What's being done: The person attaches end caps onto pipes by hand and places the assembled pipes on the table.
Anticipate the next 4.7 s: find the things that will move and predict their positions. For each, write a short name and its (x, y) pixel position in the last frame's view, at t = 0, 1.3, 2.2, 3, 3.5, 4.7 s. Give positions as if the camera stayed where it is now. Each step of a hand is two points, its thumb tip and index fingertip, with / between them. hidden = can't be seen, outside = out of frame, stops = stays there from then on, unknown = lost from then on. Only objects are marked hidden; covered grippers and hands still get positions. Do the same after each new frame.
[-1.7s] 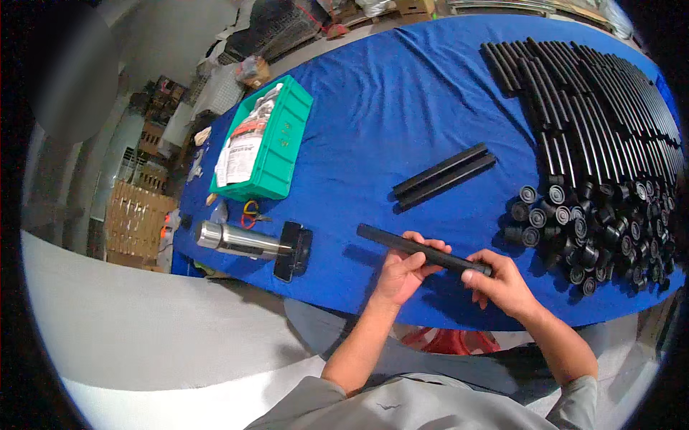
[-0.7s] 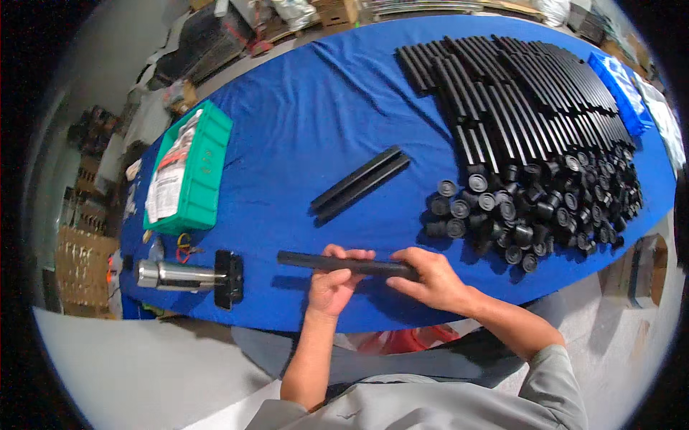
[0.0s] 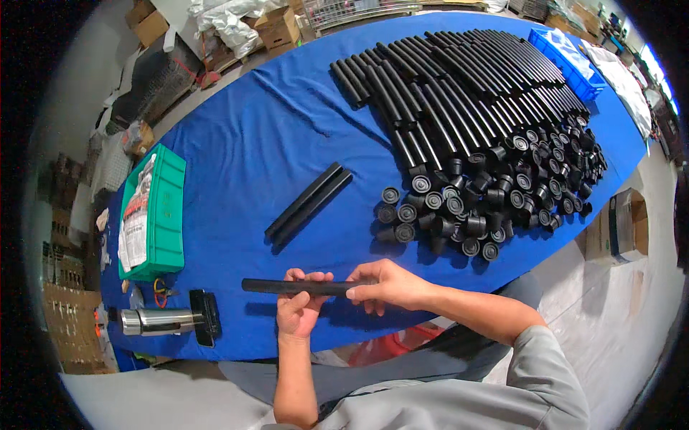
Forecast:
black pipe: (305, 287) (201, 171) (187, 170) (187, 169) (189, 180) (189, 180)
black end cap: (366, 288) (202, 137) (187, 152) stops
left hand: (306, 291)/(302, 272) (210, 176)/(203, 175) (190, 179)/(183, 170) (197, 176)/(183, 175) (342, 225)/(336, 211) (348, 289)/(348, 271)
right hand: (348, 291)/(350, 292) (372, 318)/(360, 290) (380, 323)/(373, 307) (364, 317)/(357, 304) (362, 322)/(371, 312) (358, 296)/(357, 271)

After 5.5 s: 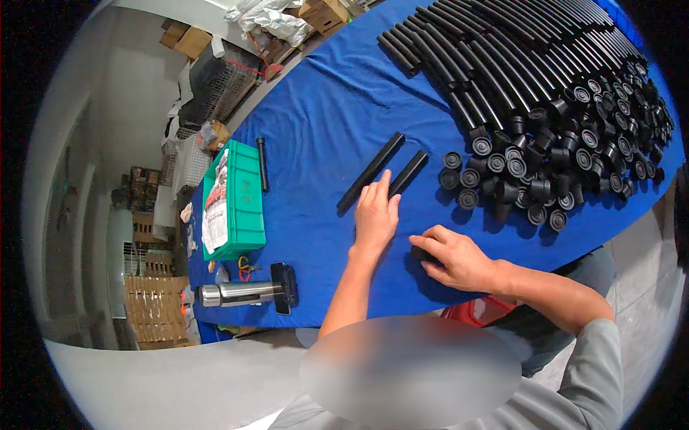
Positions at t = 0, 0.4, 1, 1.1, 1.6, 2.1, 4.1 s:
black pipe: (398, 184) (381, 273) (409, 320) (410, 320) (353, 310) (411, 330) (365, 247)
black end cap: (421, 252) (442, 227) (436, 236) (436, 236) (436, 236) (436, 236) (431, 240)
left hand: (398, 198)/(387, 173) (383, 289)/(376, 266) (405, 333)/(413, 309) (403, 333)/(414, 312) (352, 317)/(359, 289) (409, 350)/(415, 319) (363, 251)/(363, 235)
right hand: (426, 265)/(417, 240) (443, 250)/(425, 216) (417, 319)/(404, 302) (417, 319)/(405, 304) (418, 316)/(405, 304) (421, 336)/(391, 316) (433, 254)/(429, 230)

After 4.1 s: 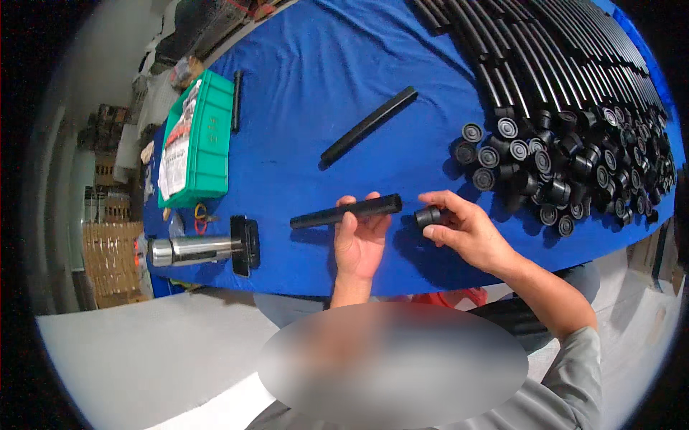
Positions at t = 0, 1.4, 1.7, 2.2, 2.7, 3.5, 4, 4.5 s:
black pipe: (347, 212) (349, 219) (348, 215) (350, 182) (362, 209) (360, 217) (367, 214) (367, 216)
left hand: (343, 217)/(346, 197) (385, 220)/(378, 203) (385, 214)/(380, 202) (388, 197)/(395, 184) (379, 213)/(379, 196) (355, 218)/(351, 200) stops
right hand: (426, 233)/(423, 204) (422, 228)/(417, 205) (422, 227)/(419, 204) (421, 226)/(426, 195) (426, 233)/(425, 209) (405, 244)/(419, 230) (407, 239)/(413, 222) (409, 248)/(413, 233)

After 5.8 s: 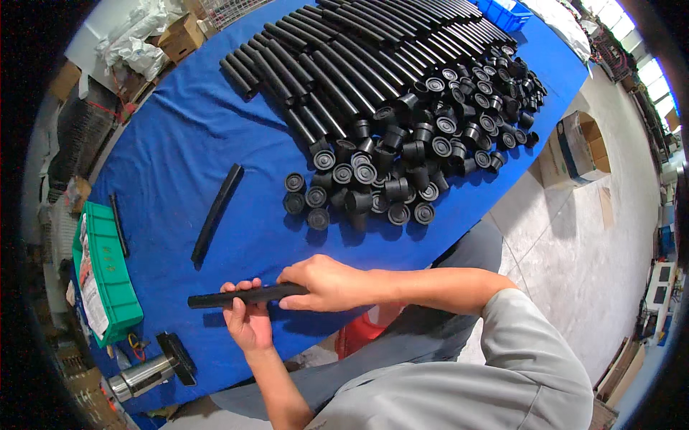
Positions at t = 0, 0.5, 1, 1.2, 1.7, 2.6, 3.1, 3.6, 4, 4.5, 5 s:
left hand: (235, 300)/(229, 283) (239, 298)/(233, 279) (242, 298)/(235, 280) (248, 295)/(239, 279) (247, 294)/(236, 280) (250, 295)/(239, 281) (249, 296)/(240, 282) (250, 299)/(239, 283) (249, 295)/(241, 279) (257, 294)/(247, 277) (257, 289)/(249, 277)
right hand: (290, 304)/(289, 289) (291, 300)/(291, 286) (292, 302)/(290, 284) (292, 299)/(294, 285) (293, 296)/(289, 279) (298, 296)/(292, 280) (296, 299)/(295, 285) (293, 302)/(289, 280) (290, 301)/(288, 279) (296, 295)/(305, 293) (298, 295)/(301, 282)

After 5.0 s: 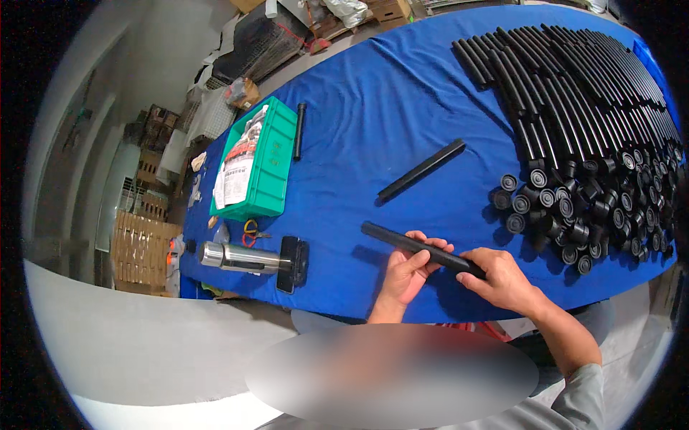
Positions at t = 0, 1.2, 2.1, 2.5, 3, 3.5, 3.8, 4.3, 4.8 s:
black pipe: (420, 248) (413, 256) (304, 169) (292, 175) (290, 190) (286, 183) (287, 200) (288, 190) (292, 179)
black end cap: (476, 269) (473, 275) (307, 146) (297, 152) (294, 166) stops
left hand: (425, 252)/(422, 238) (418, 269)/(429, 251) (307, 173)/(300, 171) (294, 180)/(287, 178) (289, 197)/(283, 195) (291, 192)/(279, 186) (279, 200)/(271, 193) (288, 214)/(281, 205) (305, 159)/(294, 148)
right hand: (458, 276)/(464, 267) (461, 280)/(461, 284) (463, 283)/(460, 273) (463, 284)/(460, 274) (464, 285)/(460, 274) (464, 283)/(461, 274) (463, 284)/(462, 275) (461, 281)/(460, 270) (466, 289)/(465, 277)

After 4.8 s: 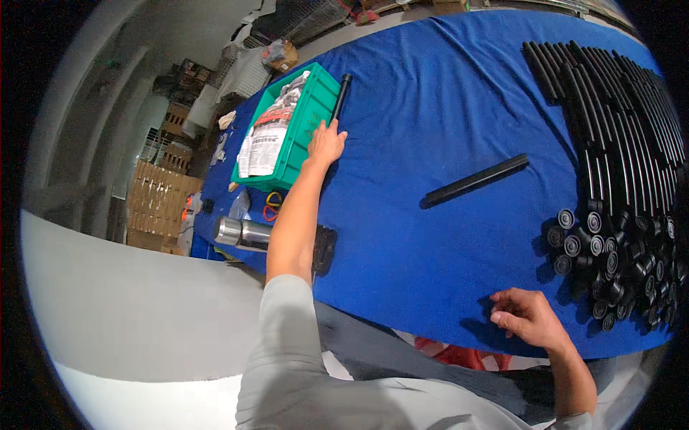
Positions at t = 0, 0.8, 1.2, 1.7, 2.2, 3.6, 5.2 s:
black pipe: (326, 154) (328, 158) (322, 156) (325, 179) stops
black pipe: (477, 178) (477, 178) (477, 178) (477, 178) (476, 187) (458, 237) (443, 367)
left hand: (343, 134)/(332, 120) (326, 154)/(324, 145) (319, 163)/(320, 155) (454, 160)/(450, 140) (471, 189)/(476, 171) (460, 236)/(467, 216) (430, 363)/(442, 355)
right hand: (493, 317)/(493, 301) (495, 321)/(495, 306) (493, 314)/(495, 299) (478, 315)/(480, 299) (510, 288)/(516, 286) (510, 293)/(515, 269) (455, 375)/(441, 355)

